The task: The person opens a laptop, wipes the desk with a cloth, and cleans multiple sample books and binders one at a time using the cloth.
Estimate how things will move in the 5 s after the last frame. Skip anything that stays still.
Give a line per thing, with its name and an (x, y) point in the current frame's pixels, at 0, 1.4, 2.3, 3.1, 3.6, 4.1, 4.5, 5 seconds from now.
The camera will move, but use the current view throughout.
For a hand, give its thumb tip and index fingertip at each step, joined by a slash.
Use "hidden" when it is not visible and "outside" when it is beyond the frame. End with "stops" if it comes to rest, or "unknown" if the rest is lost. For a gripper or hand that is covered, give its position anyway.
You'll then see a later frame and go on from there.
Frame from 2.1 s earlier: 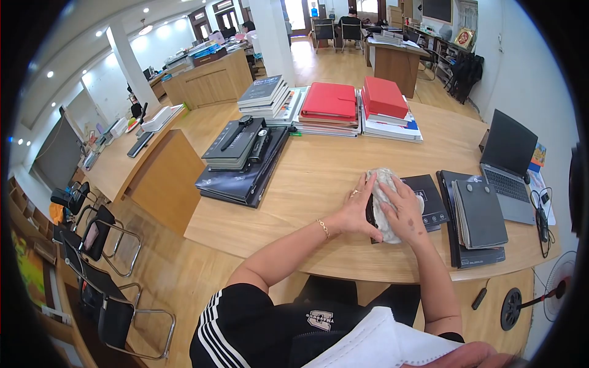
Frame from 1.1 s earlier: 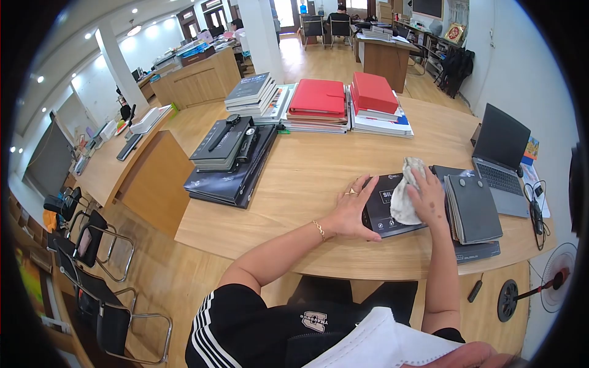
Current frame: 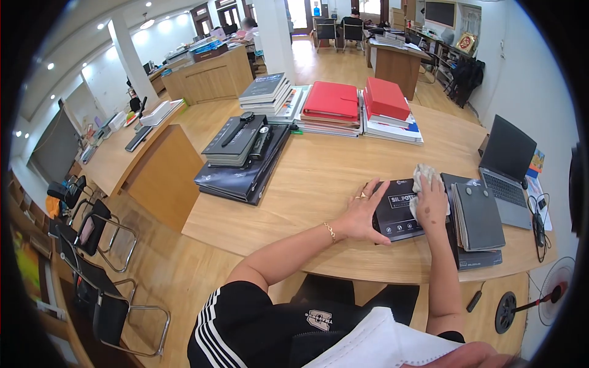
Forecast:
off-white cleaning cloth: (424, 187) (429, 194) (425, 237) (425, 237) (425, 237) (425, 237) (425, 237) (393, 224)
black Sil Potenza sample book: (401, 209) (419, 211) (396, 186) (379, 176) (376, 175) (378, 172) (370, 165) (370, 165)
gray leather swatch book with two studs: (478, 216) (478, 216) (478, 216) (474, 230) (468, 231) (464, 232) (465, 233) (446, 237)
left hand: (386, 244)/(384, 182) (383, 241)/(385, 180) (361, 214)/(358, 155) (347, 197)/(342, 150) (350, 199)/(345, 154) (377, 211)/(392, 187) (412, 228)/(420, 199) (386, 222)/(389, 204)
right hand: (420, 195)/(424, 176) (417, 197)/(425, 181) (440, 224)/(443, 209) (450, 204)/(453, 201) (483, 228)/(493, 228) (484, 236)/(493, 231) (496, 229)/(486, 229) (474, 247)/(482, 225)

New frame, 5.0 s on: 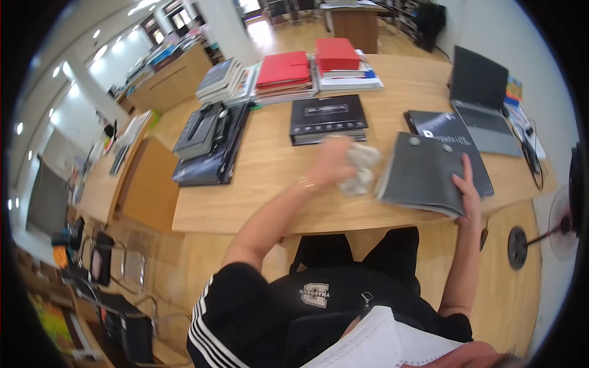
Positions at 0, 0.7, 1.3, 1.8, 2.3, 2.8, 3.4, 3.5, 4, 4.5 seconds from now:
off-white cleaning cloth: (359, 168) (372, 165) (396, 173) (371, 229) (329, 206) (386, 177) (297, 144) (273, 139) stops
gray leather swatch book with two studs: (424, 173) (369, 190) (370, 193) (360, 191) (357, 197) (359, 200) (356, 196) (372, 183) (360, 183) (356, 178)
left hand: (352, 168)/(351, 150) (364, 171)/(361, 160) (385, 181)/(393, 166) (351, 241)/(373, 225) (322, 215)/(324, 198) (379, 183)/(378, 169) (283, 136)/(297, 131) (255, 132)/(273, 119) stops
right hand: (455, 177)/(460, 154) (390, 195)/(409, 166) (400, 193)/(415, 174) (390, 192)/(410, 177) (384, 200)/(393, 178) (405, 184)/(392, 180) (391, 186)/(389, 174) (403, 174)/(403, 158) (358, 227)/(347, 209) (364, 215)/(368, 188)

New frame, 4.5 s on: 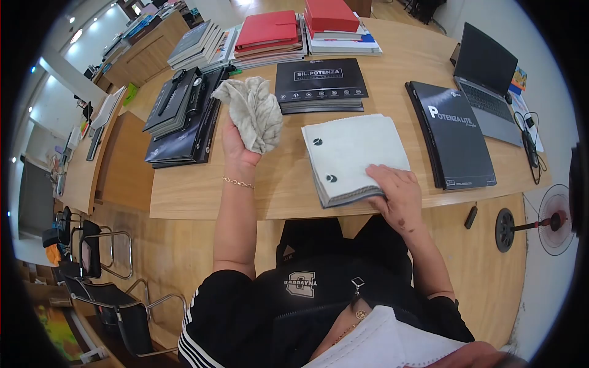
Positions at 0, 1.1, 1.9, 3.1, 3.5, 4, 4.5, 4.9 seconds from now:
off-white cleaning cloth: (251, 112) (252, 111) (300, 125) (397, 81) (424, 123) (418, 128) (448, 151) (455, 167)
gray leather swatch book with two studs: (355, 158) (321, 79) stops
dark Potenza Lite binders: (451, 132) (451, 132) (430, 130) (402, 137) stops
left hand: (233, 101)/(251, 87) (235, 104)/(255, 88) (285, 112)/(306, 106) (395, 78)/(385, 74) (420, 130)/(414, 119) (422, 125)/(414, 114) (450, 147)/(445, 136) (445, 179)/(448, 166)
right hand: (363, 200)/(369, 170) (392, 121)/(401, 97) (465, 147)/(473, 150) (438, 165)/(453, 146) (451, 161)/(459, 149) (460, 164)/(464, 151) (476, 180)/(475, 157) (474, 187)/(483, 167)

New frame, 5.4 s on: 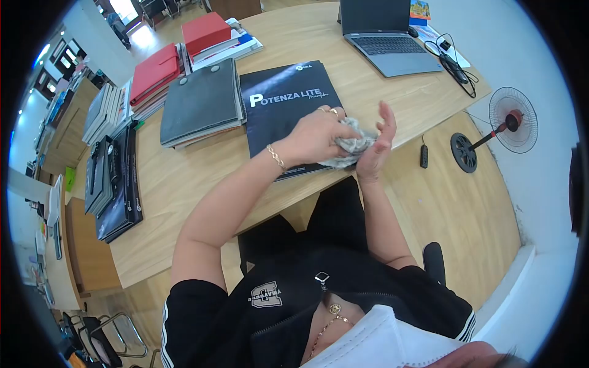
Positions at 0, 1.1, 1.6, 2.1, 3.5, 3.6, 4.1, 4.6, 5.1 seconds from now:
off-white cleaning cloth: (352, 144) (286, 180) (240, 136) (287, 87) (247, 86) (246, 76) (249, 106) (272, 82) (275, 74)
gray leather swatch book with two studs: (202, 104) (202, 104) (202, 104) (196, 102) (189, 101) stops
left hand: (341, 153)/(358, 137) (280, 199)/(283, 182) (211, 117)/(236, 106) (236, 124)/(234, 110) (291, 184)/(299, 171) stops
right hand: (400, 137)/(390, 105) (331, 128)/(331, 97) (315, 98)/(299, 82) (297, 81)/(289, 68) (257, 92)/(248, 76) (254, 81)/(249, 66) (267, 121)/(253, 102) (286, 96)/(279, 75) (284, 87)/(279, 70)

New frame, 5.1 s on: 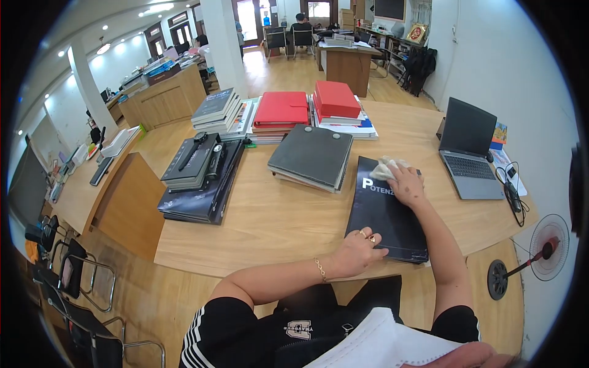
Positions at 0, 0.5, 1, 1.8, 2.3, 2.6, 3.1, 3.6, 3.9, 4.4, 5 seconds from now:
off-white cleaning cloth: (387, 168) (386, 207) (404, 166) (388, 197) (359, 183) (374, 221) (392, 215) (403, 181) (392, 229) (407, 178) (362, 204)
left hand: (374, 258)/(385, 251) (372, 261)/(382, 256) (376, 258)/(384, 254) (374, 260)/(383, 255) (377, 258)/(385, 253) (369, 267)/(380, 257) (373, 268)/(375, 247) (373, 263)/(375, 245) (373, 264)/(375, 247) (373, 263)/(376, 247) (376, 263)/(366, 241)
right hand: (389, 183)/(390, 167) (396, 230)/(391, 208) (410, 176)/(410, 163) (394, 213)/(390, 194) (364, 200)/(355, 183) (386, 249)/(374, 234) (402, 230)/(396, 211) (402, 201)/(401, 185) (393, 260)/(390, 237) (411, 194)/(407, 176) (367, 226)/(356, 209)

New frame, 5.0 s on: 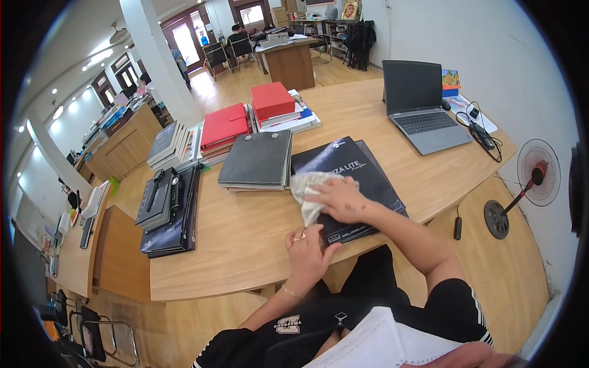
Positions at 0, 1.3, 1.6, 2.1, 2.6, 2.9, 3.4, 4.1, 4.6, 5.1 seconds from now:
off-white cleaning cloth: (311, 192) (323, 165) (331, 198) (343, 149) (331, 166) (332, 197) (317, 181) (352, 142) (346, 181) (358, 192)
left hand: (339, 245)/(322, 227) (341, 244)/(333, 224) (342, 245)/(331, 228) (342, 245)/(334, 227) (342, 245)/(334, 227) (342, 244)/(330, 227) (340, 247)/(332, 236) stops
right hand: (323, 212)/(307, 199) (323, 184)/(315, 170) (341, 228)/(329, 213) (348, 163)/(342, 150) (335, 186)/(322, 172) (342, 225)/(329, 208) (323, 198)/(314, 181) (353, 151)/(353, 136) (351, 202)/(341, 188) (369, 213)/(359, 192)

